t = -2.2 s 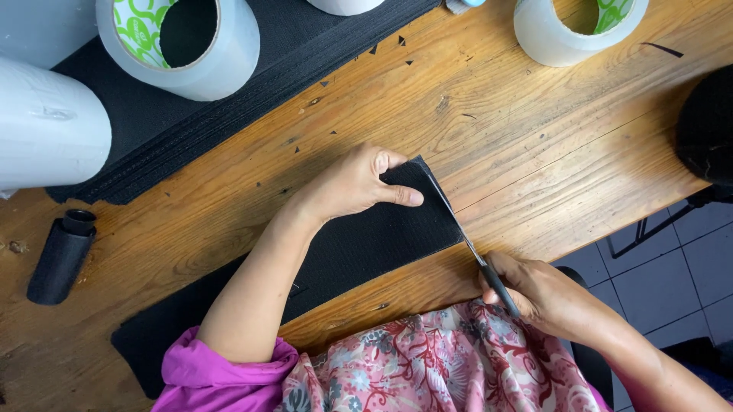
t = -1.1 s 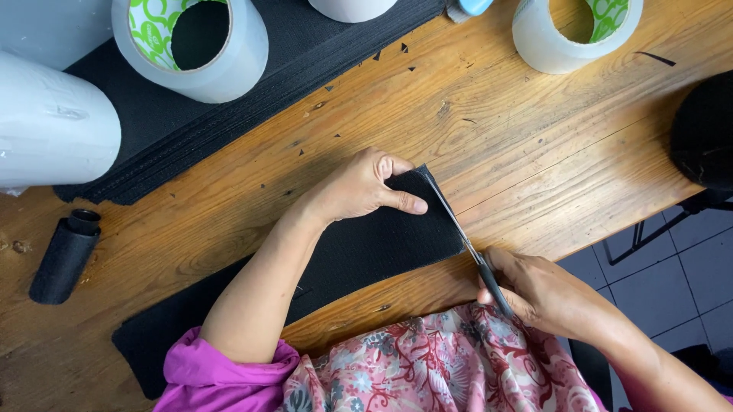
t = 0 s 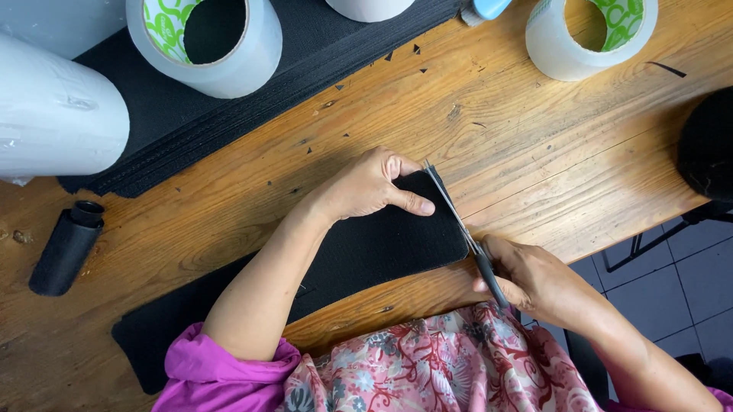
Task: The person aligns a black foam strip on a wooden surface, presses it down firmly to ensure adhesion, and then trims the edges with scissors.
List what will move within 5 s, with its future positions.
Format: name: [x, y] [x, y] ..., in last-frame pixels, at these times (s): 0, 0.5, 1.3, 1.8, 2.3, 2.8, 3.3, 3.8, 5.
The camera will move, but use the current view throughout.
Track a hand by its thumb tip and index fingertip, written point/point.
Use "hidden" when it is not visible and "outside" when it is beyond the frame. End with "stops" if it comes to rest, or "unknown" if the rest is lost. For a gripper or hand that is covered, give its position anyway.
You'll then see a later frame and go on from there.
black-handled scissors: [467, 237] [466, 233] [464, 229] [464, 227] [460, 221] [459, 219] [458, 218] [455, 213] [462, 183]
left hand: [458, 216]/[444, 202] [458, 217]/[454, 192] [454, 218]/[450, 194] [452, 213]/[453, 193] [453, 216]/[453, 194] [456, 214]/[457, 194] [456, 213]/[455, 195] [434, 215]/[431, 202] [432, 209]/[414, 203]
right hand: [467, 284]/[490, 274] [457, 280]/[482, 270] [459, 276]/[484, 264] [454, 271]/[478, 261] [459, 267]/[481, 256] [457, 261]/[479, 257] [457, 264]/[477, 256] [463, 251]/[476, 248] [444, 213]/[469, 187]

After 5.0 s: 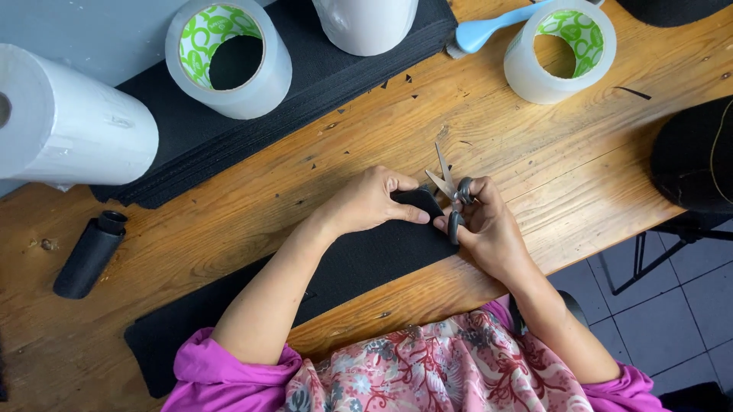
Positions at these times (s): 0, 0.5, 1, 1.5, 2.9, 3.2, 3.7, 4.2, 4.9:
black-handled scissors: [454, 195] [450, 198] [469, 213] [443, 177] [460, 209] [457, 208] [454, 208] [458, 211] [464, 208]
left hand: [425, 216]/[408, 211] [419, 199]/[428, 191] [415, 203]/[425, 190] [417, 203]/[425, 195] [414, 204]/[416, 190] [414, 203]/[417, 190] [414, 203]/[418, 193] [415, 209]/[412, 198] [415, 213]/[409, 203]
right hand: [438, 222]/[461, 198] [435, 222]/[458, 198] [470, 266]/[492, 224] [449, 210]/[460, 183] [471, 258]/[495, 219] [468, 255]/[495, 218] [466, 253]/[493, 220] [472, 253]/[500, 219] [490, 237]/[512, 207]

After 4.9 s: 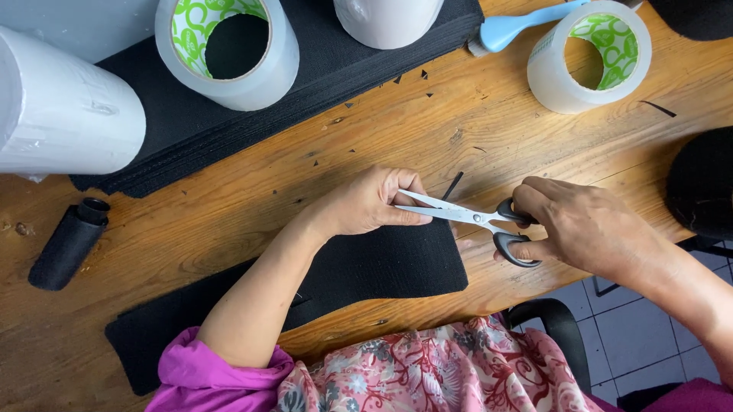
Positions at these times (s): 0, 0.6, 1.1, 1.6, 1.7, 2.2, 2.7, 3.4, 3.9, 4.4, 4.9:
black-handled scissors: [476, 217] [488, 175] [477, 187] [482, 213] [478, 217] stops
left hand: [427, 222]/[422, 211] [427, 215]/[421, 203] [426, 207]/[431, 203] [429, 209]/[438, 202] [431, 211]/[443, 203] [429, 216]/[442, 203] [427, 217]/[440, 204] [426, 218]/[439, 206] [425, 220]/[437, 209] [428, 220]/[434, 214] [428, 221]/[433, 216]
right hand: [502, 250]/[526, 220] [506, 213]/[522, 194] [491, 225]/[501, 218] [499, 250]/[522, 228] [499, 257]/[521, 229] [493, 254]/[517, 225] [492, 246]/[515, 222] [489, 242]/[511, 220] [488, 241]/[516, 221] [493, 237]/[518, 220] [495, 238]/[522, 219]

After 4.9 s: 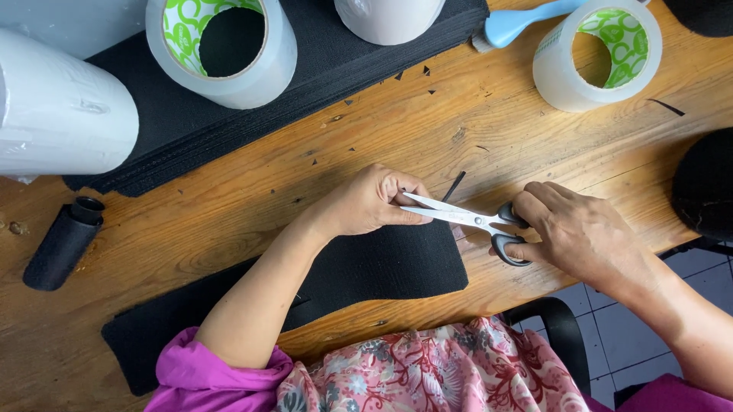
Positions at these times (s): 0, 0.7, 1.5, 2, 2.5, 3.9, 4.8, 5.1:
black-handled scissors: [479, 220] [509, 211] [508, 161] [503, 177] stops
left hand: [430, 224]/[436, 219] [432, 221]/[441, 216] [423, 203]/[435, 195] [422, 204]/[433, 195] [426, 202]/[436, 190] [410, 189]/[418, 174] [388, 193]/[375, 183] [389, 189]/[385, 178]
right hand: [499, 241]/[527, 221] [524, 241]/[553, 221] [526, 204]/[559, 165] [543, 214]/[558, 170] [468, 252]/[437, 250] [437, 239]/[446, 211] [394, 205]/[397, 180] [394, 200]/[404, 174]

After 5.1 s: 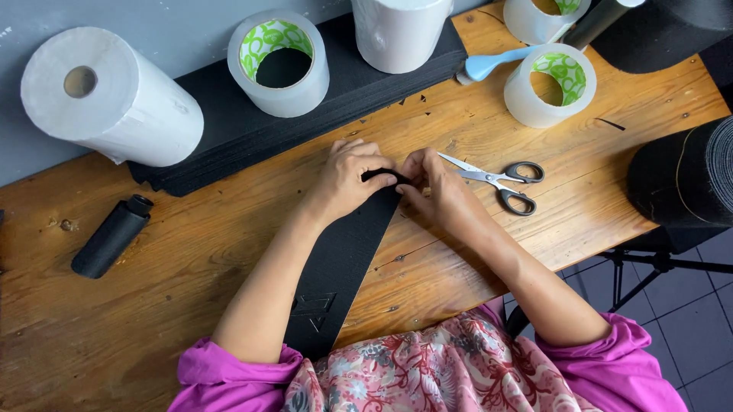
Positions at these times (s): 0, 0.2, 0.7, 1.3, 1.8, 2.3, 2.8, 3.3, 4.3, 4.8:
black-handled scissors: [489, 176] [489, 176] [487, 176] [500, 182] [517, 172] [432, 203] [425, 202] stops
right hand: [401, 191]/[408, 169] [404, 186]/[412, 170] [490, 192]/[494, 171] [526, 196]/[527, 174] [503, 201]/[493, 193] [423, 251]/[442, 242] [414, 251]/[433, 238] [413, 247]/[435, 234] stops

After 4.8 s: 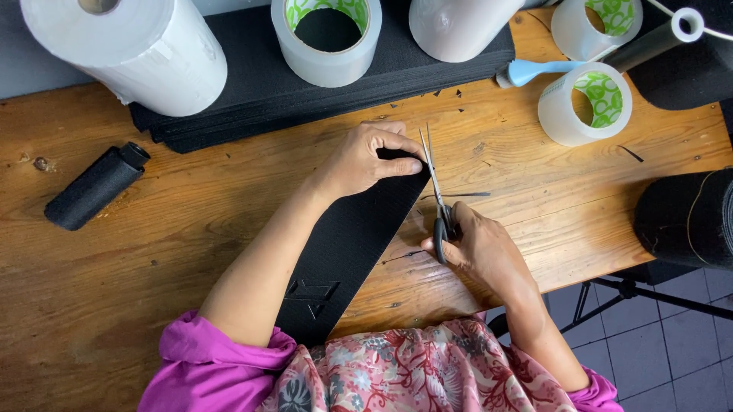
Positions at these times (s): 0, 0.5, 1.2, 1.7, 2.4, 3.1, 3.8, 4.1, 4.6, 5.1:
black-handled scissors: [439, 197] [438, 195] [439, 197] [438, 196] [439, 197] [454, 204] [438, 203] [437, 201] stops
right hand: [425, 246]/[456, 235] [422, 245]/[449, 231] [425, 244]/[449, 233] [424, 244]/[450, 232] [427, 238]/[449, 235] [433, 260]/[449, 245] [426, 254]/[453, 241] [426, 253]/[452, 239] [425, 249]/[454, 235] [424, 243]/[456, 234]

